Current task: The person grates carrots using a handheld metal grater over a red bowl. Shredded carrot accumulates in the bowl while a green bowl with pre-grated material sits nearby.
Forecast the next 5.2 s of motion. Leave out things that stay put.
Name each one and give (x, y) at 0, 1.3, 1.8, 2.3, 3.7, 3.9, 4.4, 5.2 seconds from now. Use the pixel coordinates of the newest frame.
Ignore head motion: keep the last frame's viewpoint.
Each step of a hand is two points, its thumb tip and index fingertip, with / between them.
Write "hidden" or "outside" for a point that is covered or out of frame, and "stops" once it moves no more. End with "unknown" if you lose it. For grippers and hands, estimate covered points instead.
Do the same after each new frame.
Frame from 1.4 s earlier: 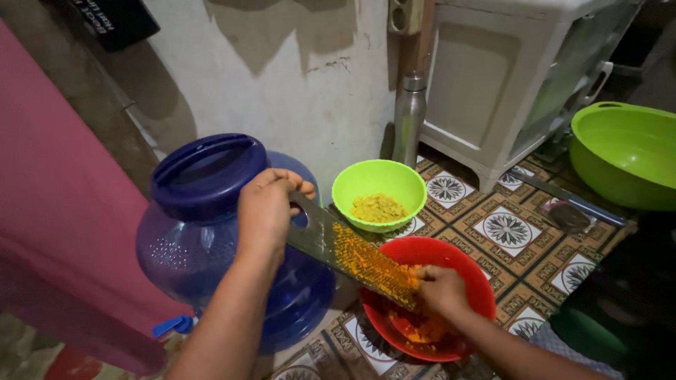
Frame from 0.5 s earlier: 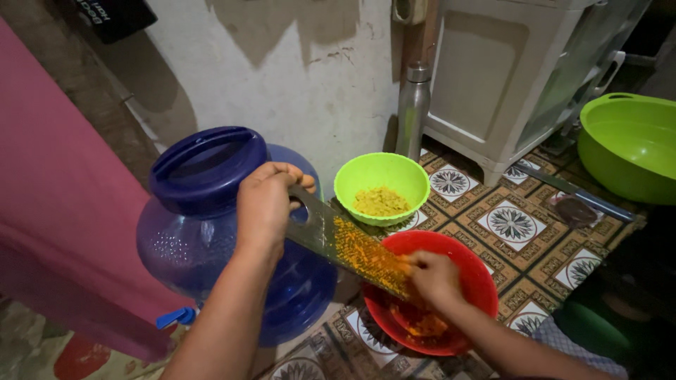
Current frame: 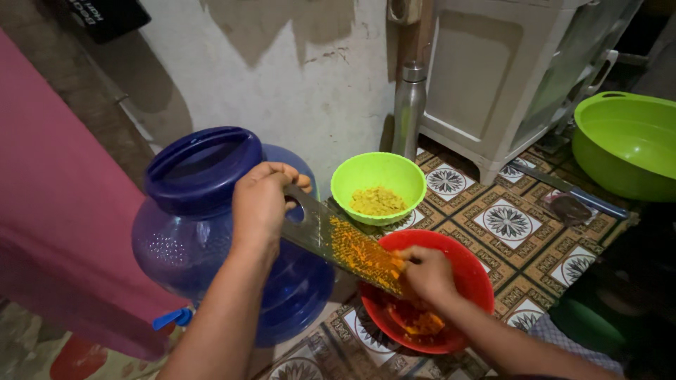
small orange carrot piece: (398, 260) (361, 249) (368, 249) (365, 248) (407, 268) (414, 259) (412, 266) (392, 259)
right hand: (399, 261)/(395, 257) (373, 257)/(364, 246) (378, 257)/(370, 249) (376, 255)/(368, 246) (408, 271)/(405, 262) (418, 264)/(410, 257) (418, 273)/(411, 261) (399, 269)/(389, 264)

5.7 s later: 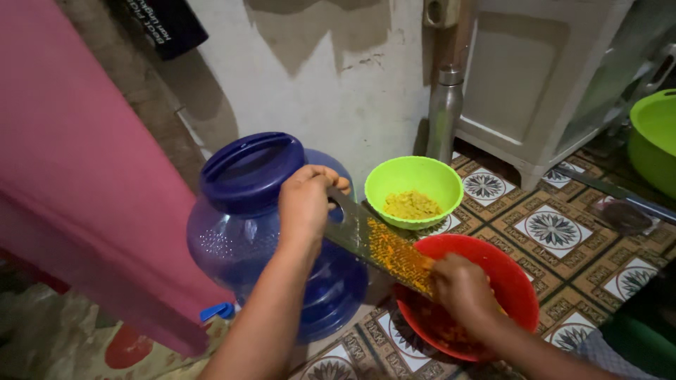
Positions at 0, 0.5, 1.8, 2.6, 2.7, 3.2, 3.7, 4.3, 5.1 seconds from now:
small orange carrot piece: (429, 266) (445, 278) (413, 252) (394, 245) (401, 248) (445, 275) (436, 270) (446, 269) (414, 254)
right hand: (440, 273)/(429, 274) (451, 285)/(441, 276) (427, 266)/(413, 256) (412, 259)/(403, 250) (415, 263)/(402, 253) (451, 284)/(445, 277) (438, 277)/(430, 272) (446, 276)/(438, 269) (426, 265)/(414, 258)

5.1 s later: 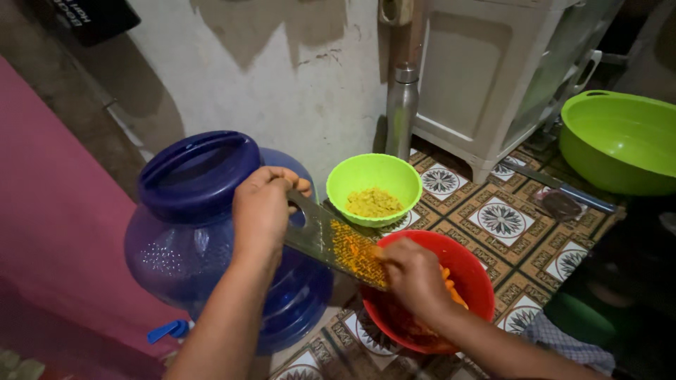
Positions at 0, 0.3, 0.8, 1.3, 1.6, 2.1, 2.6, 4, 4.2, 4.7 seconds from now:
small orange carrot piece: (378, 253) (372, 249) (373, 250) (367, 249) (414, 270) (423, 271) (410, 263) (411, 263) (402, 261) (400, 259)
right hand: (390, 264)/(378, 258) (385, 260)/(375, 253) (388, 265)/(376, 257) (384, 261)/(376, 255) (415, 271)/(406, 266) (428, 278)/(422, 269) (414, 266)/(407, 263) (417, 271)/(405, 263) (409, 264)/(401, 259) (410, 265)/(400, 257)

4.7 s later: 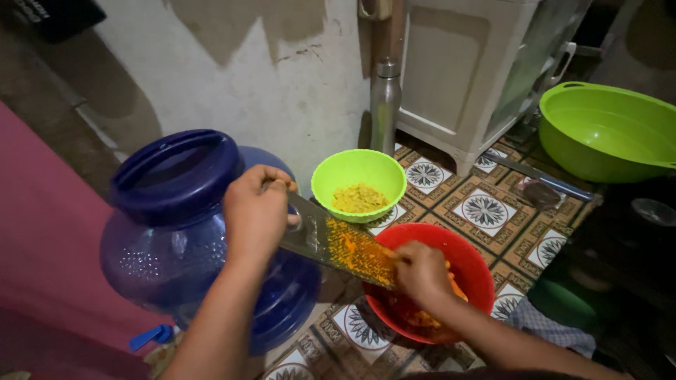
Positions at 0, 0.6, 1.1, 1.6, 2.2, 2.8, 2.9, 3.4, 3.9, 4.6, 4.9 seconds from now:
small orange carrot piece: (391, 255) (362, 249) (407, 261) (399, 259) (407, 261) (414, 259) (411, 261) (416, 261) (411, 260) (368, 247) (408, 261)
right hand: (401, 261)/(390, 253) (383, 260)/(372, 252) (415, 264)/(410, 256) (404, 264)/(399, 258) (414, 264)/(406, 257) (414, 267)/(411, 263) (417, 268)/(410, 266) (418, 265)/(411, 261) (413, 266)/(407, 262) (386, 260)/(378, 261) (416, 268)/(411, 263)

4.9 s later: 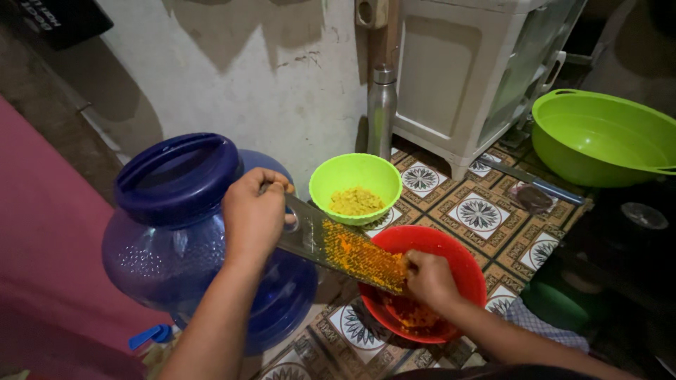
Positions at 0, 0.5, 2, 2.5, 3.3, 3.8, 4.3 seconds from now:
small orange carrot piece: (402, 262) (395, 257) (385, 257) (385, 259) hidden hidden hidden
thick orange carrot piece: hidden hidden hidden hidden hidden (427, 268) (391, 261)
right hand: (410, 268)/(405, 263) (395, 260)/(392, 253) (384, 261)/(380, 259) (385, 262)/(380, 260) (435, 262)/(425, 254) (430, 275)/(426, 266) (392, 264)/(390, 257)

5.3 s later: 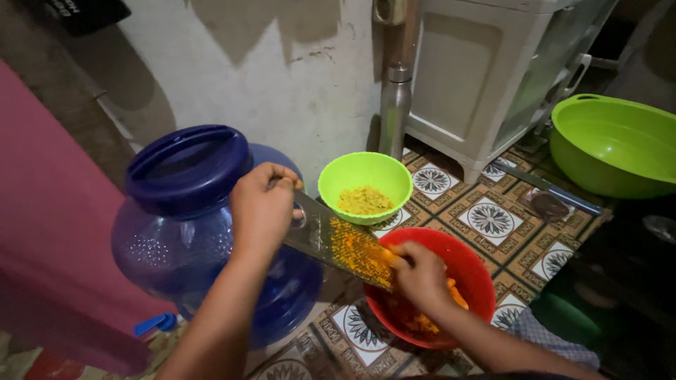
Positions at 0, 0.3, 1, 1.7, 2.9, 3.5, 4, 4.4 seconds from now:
thick orange carrot piece: (393, 259) (357, 244) (396, 257) (400, 261) (341, 234) (404, 256) (389, 255) (415, 268)
right hand: (388, 254)/(391, 248) (370, 251)/(372, 245) (393, 254)/(395, 250) (394, 259)/(399, 258) (346, 245)/(346, 240) (402, 263)/(405, 249) (386, 255)/(385, 248) (413, 268)/(413, 262)

